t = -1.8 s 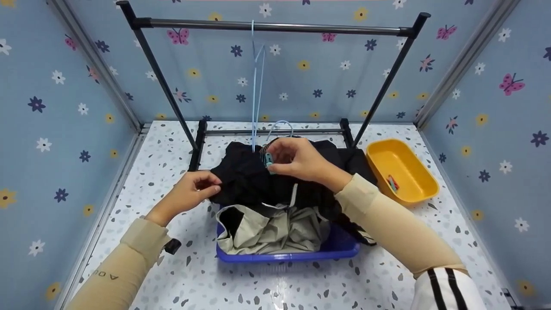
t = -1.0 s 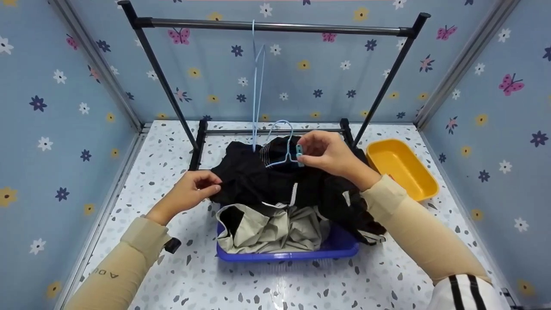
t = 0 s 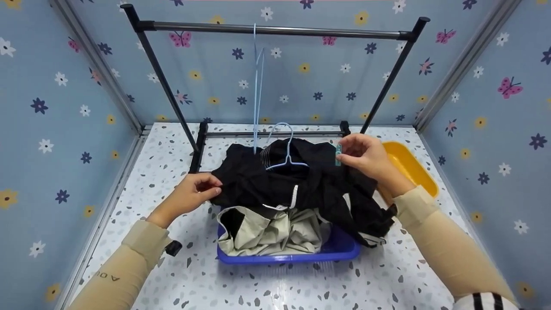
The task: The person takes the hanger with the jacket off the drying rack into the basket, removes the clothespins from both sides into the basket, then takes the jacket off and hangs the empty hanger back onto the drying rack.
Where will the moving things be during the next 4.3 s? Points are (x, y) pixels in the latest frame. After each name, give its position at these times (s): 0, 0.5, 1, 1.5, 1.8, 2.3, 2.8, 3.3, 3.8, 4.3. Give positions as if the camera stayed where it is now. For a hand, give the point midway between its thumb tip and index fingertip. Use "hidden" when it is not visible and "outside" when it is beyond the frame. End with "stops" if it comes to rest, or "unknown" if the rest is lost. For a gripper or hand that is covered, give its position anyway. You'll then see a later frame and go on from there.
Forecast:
teal clothespin: (338, 155) (356, 155) (371, 155) (381, 155) (387, 156) (397, 162) (402, 171) (403, 181) (402, 185) (403, 187)
right hand: (332, 149) (350, 148) (364, 148) (374, 148) (380, 147) (389, 152) (392, 162) (393, 172) (392, 176) (393, 178)

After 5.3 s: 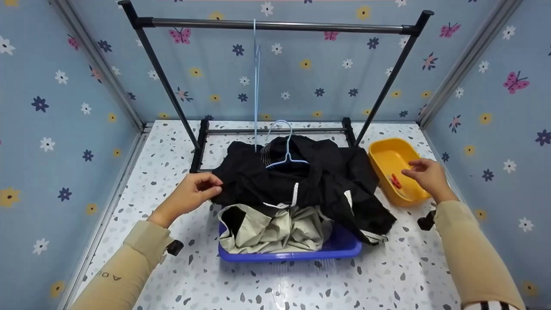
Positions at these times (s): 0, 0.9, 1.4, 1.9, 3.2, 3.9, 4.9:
right hand: (397, 164) (381, 148) (363, 145) (343, 148) (313, 165) (291, 149) (285, 159)

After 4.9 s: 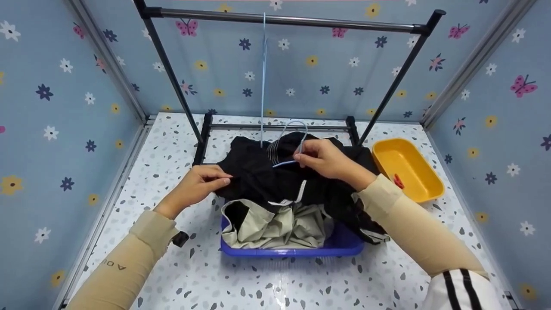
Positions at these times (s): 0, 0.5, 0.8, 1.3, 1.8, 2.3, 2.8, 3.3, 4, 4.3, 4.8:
light blue wire hanger: (294, 159) (309, 155) (316, 152) (322, 145) (312, 147) (311, 146) (313, 137) (314, 124) (320, 104) (328, 92) (345, 83)
left hand: (226, 176) (220, 172) (217, 172) (215, 175) (218, 182) (230, 184) (228, 191) (227, 193) (226, 194) (225, 193) (220, 187)
right hand: (291, 156) (305, 151) (312, 146) (319, 138) (322, 131) (318, 127) (322, 117) (326, 105) (338, 94) (346, 87) (367, 73)

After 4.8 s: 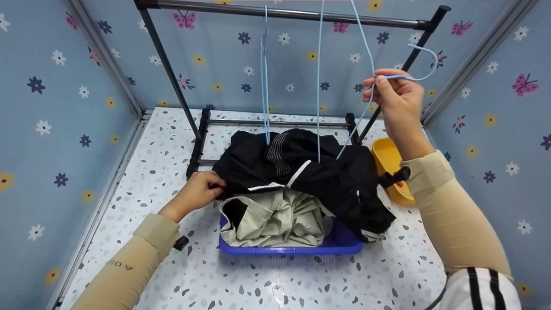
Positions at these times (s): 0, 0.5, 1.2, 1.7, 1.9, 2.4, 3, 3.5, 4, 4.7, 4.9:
light blue wire hanger: (347, 79) (359, 74) (363, 91) (364, 79) (363, 75) (359, 72) (350, 78) (358, 79) stops
left hand: (218, 184) (215, 180) (217, 181) (219, 183) (220, 183) (221, 181) (220, 179) (221, 181) (219, 175) (223, 171) (225, 170)
right hand: (370, 70) (379, 59) (370, 66) (371, 53) (368, 47) (360, 44) (353, 54) (356, 59) (359, 78) (346, 123) (340, 134)

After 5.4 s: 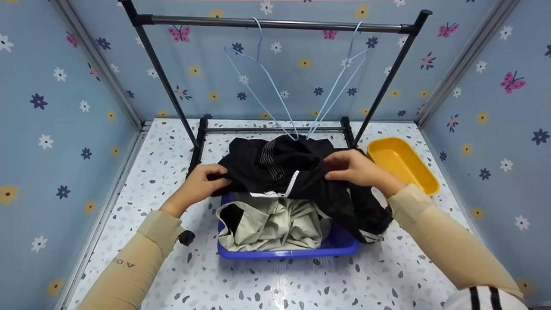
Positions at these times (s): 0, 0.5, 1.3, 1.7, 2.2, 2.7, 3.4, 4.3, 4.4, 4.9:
black jacket with white stripes: (299, 171) (296, 171) (294, 178) (292, 183) stops
left hand: (225, 177) (219, 173) (256, 213) (265, 210) (264, 226) (257, 201) (222, 162) (218, 164) (218, 163) (212, 157)
right hand: (318, 166) (311, 154) (283, 199) (290, 214) (289, 219) (303, 200) (351, 167) (349, 165) (346, 163) (339, 151)

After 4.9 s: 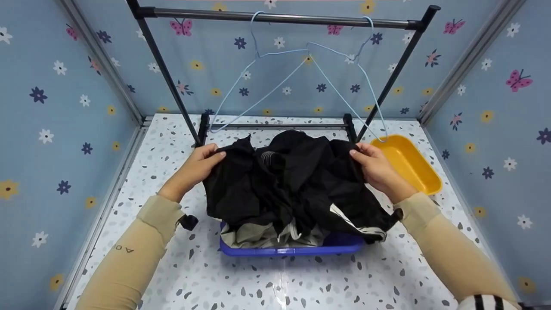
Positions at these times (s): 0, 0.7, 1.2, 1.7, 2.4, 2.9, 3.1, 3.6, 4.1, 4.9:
left hand: (215, 153) (259, 178) (267, 215) (269, 219) (279, 213) (277, 213) (276, 213) (274, 213) (275, 214) (264, 199)
right hand: (343, 149) (311, 167) (287, 206) (289, 218) (326, 191) (355, 195) (357, 194) (360, 156) (322, 150) (290, 186)

